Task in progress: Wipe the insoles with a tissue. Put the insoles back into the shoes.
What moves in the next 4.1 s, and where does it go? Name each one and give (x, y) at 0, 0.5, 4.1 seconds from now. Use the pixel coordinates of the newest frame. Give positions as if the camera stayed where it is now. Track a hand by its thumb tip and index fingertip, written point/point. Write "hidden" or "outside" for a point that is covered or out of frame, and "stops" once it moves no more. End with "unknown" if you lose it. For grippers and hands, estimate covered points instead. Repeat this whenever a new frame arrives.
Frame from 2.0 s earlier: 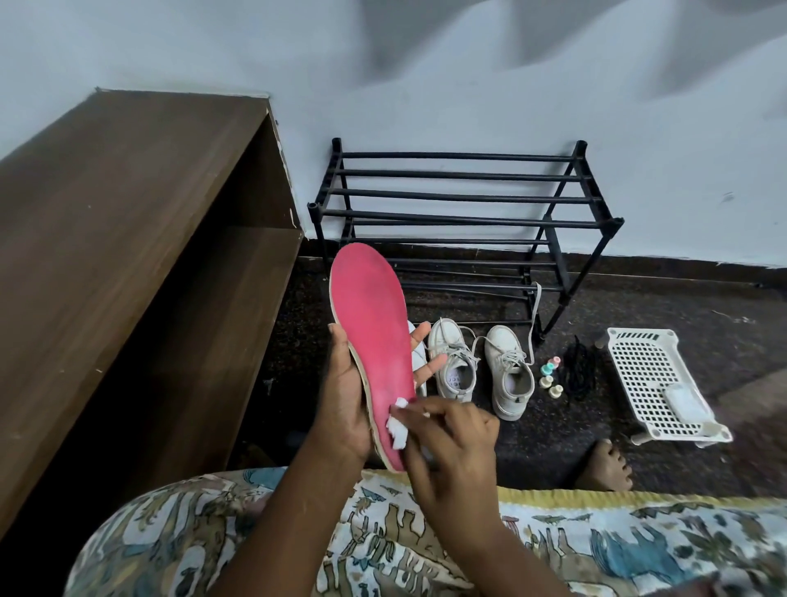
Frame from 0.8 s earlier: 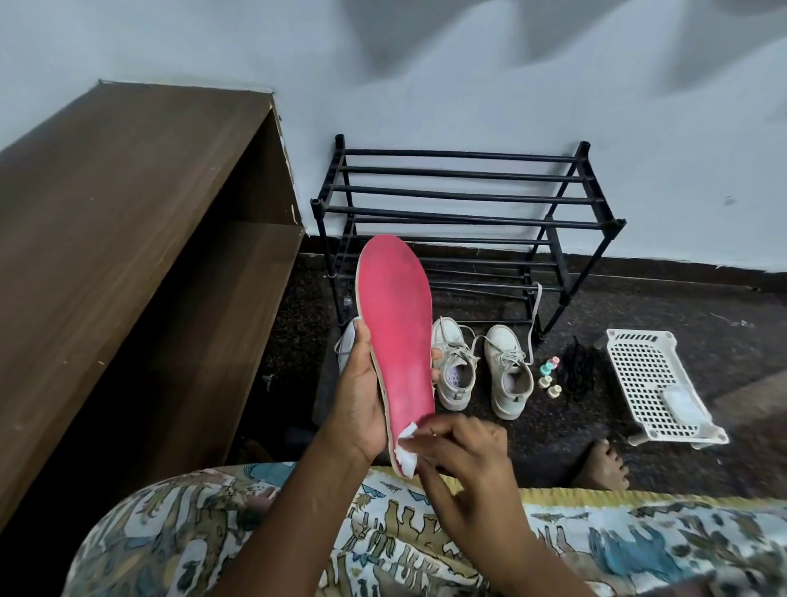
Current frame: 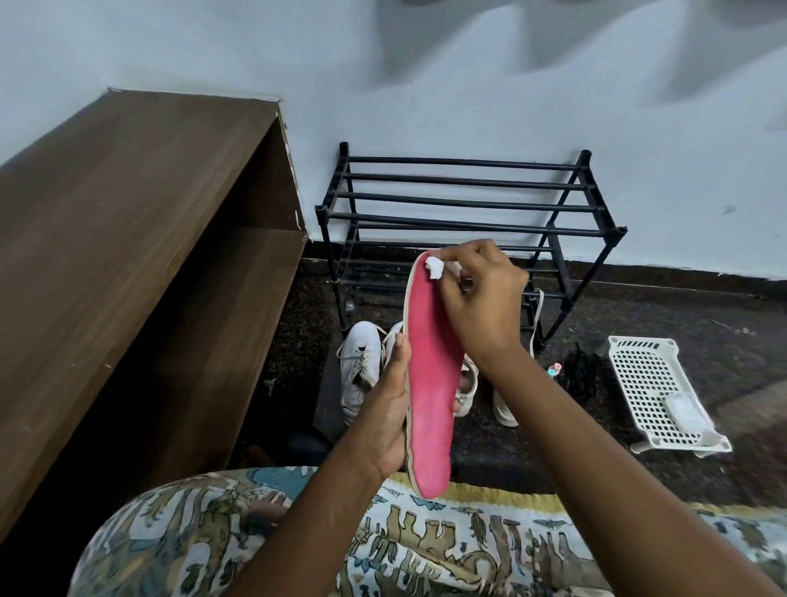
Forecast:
pink insole: (432, 373) (407, 348) (441, 460)
crumpled white tissue: (435, 267) (411, 376) hidden
left hand: (418, 342)/(463, 352) (380, 333)/(443, 345) (313, 468)/(309, 475)
right hand: (445, 270)/(430, 257) (422, 385)/(407, 370) (455, 454)/(448, 442)

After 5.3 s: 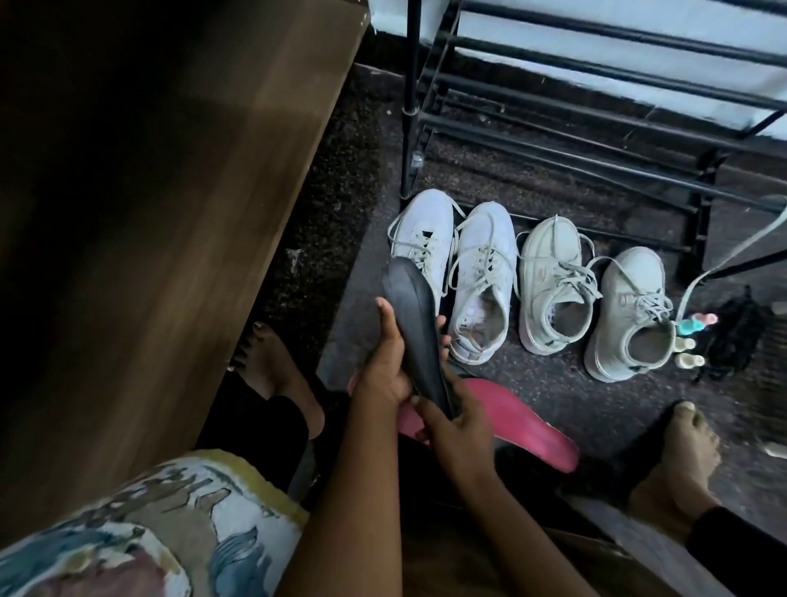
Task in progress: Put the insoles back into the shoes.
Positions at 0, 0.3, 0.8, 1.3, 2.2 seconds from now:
dark grey insole: (418, 335) (430, 344) (420, 329) (413, 303) (412, 301)
left hand: (376, 299)/(447, 323) (417, 308)/(456, 337) (390, 340)/(389, 312) (408, 332)/(400, 312) (411, 350)/(401, 317)
right hand: (410, 399)/(427, 362) (432, 399)/(431, 371) (434, 374)/(426, 366) (423, 337)/(424, 334) (412, 303)/(421, 321)

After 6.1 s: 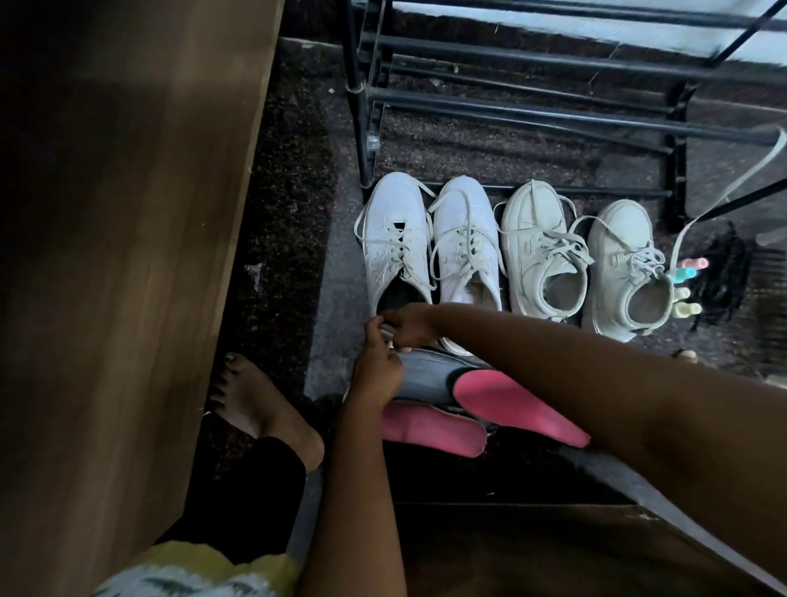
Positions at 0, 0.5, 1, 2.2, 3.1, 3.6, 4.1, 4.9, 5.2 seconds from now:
dark grey insole: (427, 375) (427, 375) (417, 379) (491, 367) (536, 353) (499, 323) (475, 300) (477, 304) (472, 299)
left hand: (388, 355)/(383, 315) (382, 360)/(363, 313) (389, 380)/(387, 372) (415, 270)/(410, 263) (471, 384)/(465, 321) (481, 345)/(471, 326) (466, 380)/(468, 325) (464, 374)/(467, 326) (461, 373)/(465, 324)

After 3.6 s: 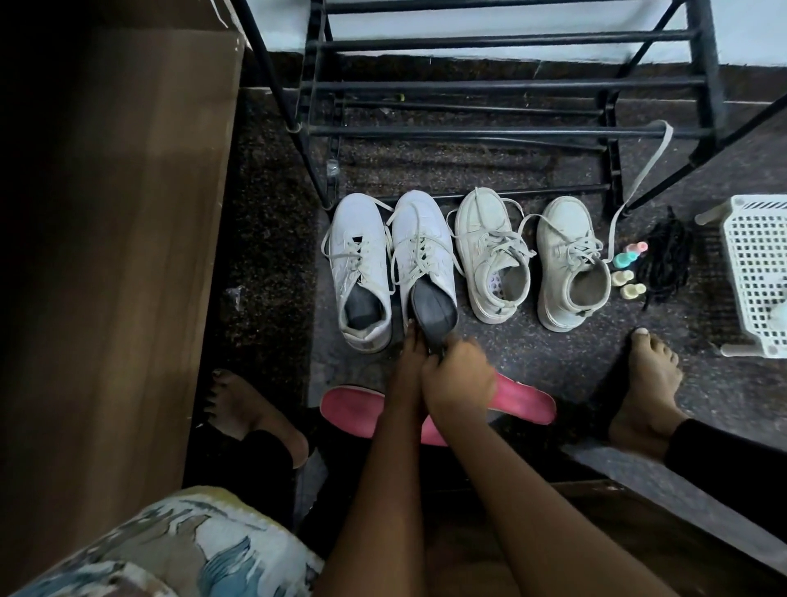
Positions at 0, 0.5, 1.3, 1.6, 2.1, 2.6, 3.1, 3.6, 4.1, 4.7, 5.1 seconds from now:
dark grey insole: (434, 314) (424, 298) (426, 302) (425, 298) (423, 296) (424, 292) (421, 297) (419, 302) (429, 295) (429, 310) (429, 310)
pink insole: (373, 414) (373, 414) (373, 414) (373, 414) (373, 414) (373, 414) (373, 414) (373, 414) (373, 414) (392, 417) (382, 414)
left hand: (433, 338)/(427, 322) (427, 372)/(425, 322) (423, 366)/(424, 323) (420, 365)/(421, 321) (426, 368)/(421, 325) (434, 369)/(420, 322) (440, 362)/(423, 321) (440, 359)/(416, 319) (446, 366)/(425, 318) (355, 406)/(344, 402) (354, 410)/(351, 397)
right hand: (437, 345)/(446, 346) (429, 309)/(436, 299) (431, 342)/(416, 319) (429, 325)/(429, 326) (426, 328)/(425, 325) (424, 323)/(425, 325) (415, 323)/(413, 324) (410, 318)/(416, 319) (418, 317)/(419, 314) (454, 448)/(445, 423) (426, 455)/(426, 428)

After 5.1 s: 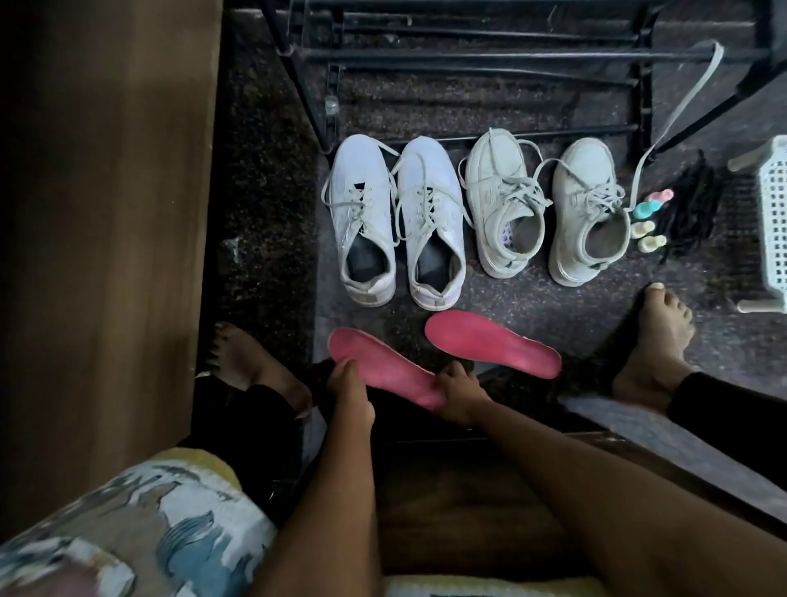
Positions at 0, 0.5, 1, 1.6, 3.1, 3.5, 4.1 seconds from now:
pink insole: (386, 368) (428, 330) (589, 270) (582, 237) (571, 243) (543, 231) (556, 229)
left hand: (358, 364)/(354, 351) (389, 332)/(392, 311) (497, 265)/(499, 226) (507, 273)/(511, 266) (439, 271)/(438, 256) (509, 297)/(509, 251) (514, 249)/(516, 242)
right hand: (430, 407)/(430, 381) (439, 402)/(470, 327) (585, 314)/(590, 295) (608, 255)/(605, 272) (595, 267)/(608, 273) (565, 234)/(572, 235) (575, 251)/(575, 248)

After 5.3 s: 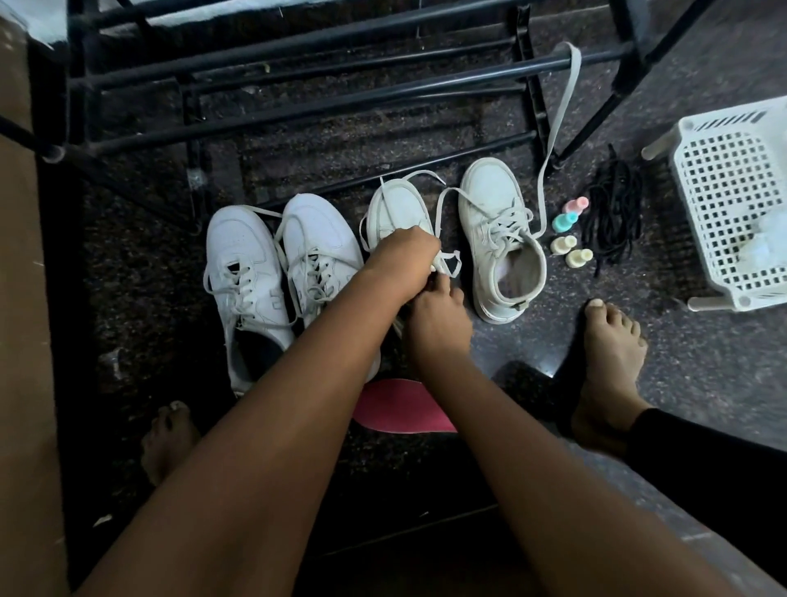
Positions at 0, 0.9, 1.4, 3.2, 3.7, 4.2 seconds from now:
off-white lace-up shoe: (403, 240) (403, 248) (416, 251) (389, 249) (388, 250) (395, 273)
left hand: (418, 257)/(422, 261) (410, 260)/(415, 258) (411, 259)/(421, 260) (396, 261)/(406, 260) (400, 257)/(407, 261) (351, 287)/(366, 270)
right hand: (420, 305)/(421, 287) (592, 334)/(600, 309) (591, 335)/(602, 309) (596, 334)/(604, 309) (592, 330)/(603, 307) (435, 398)/(429, 379)

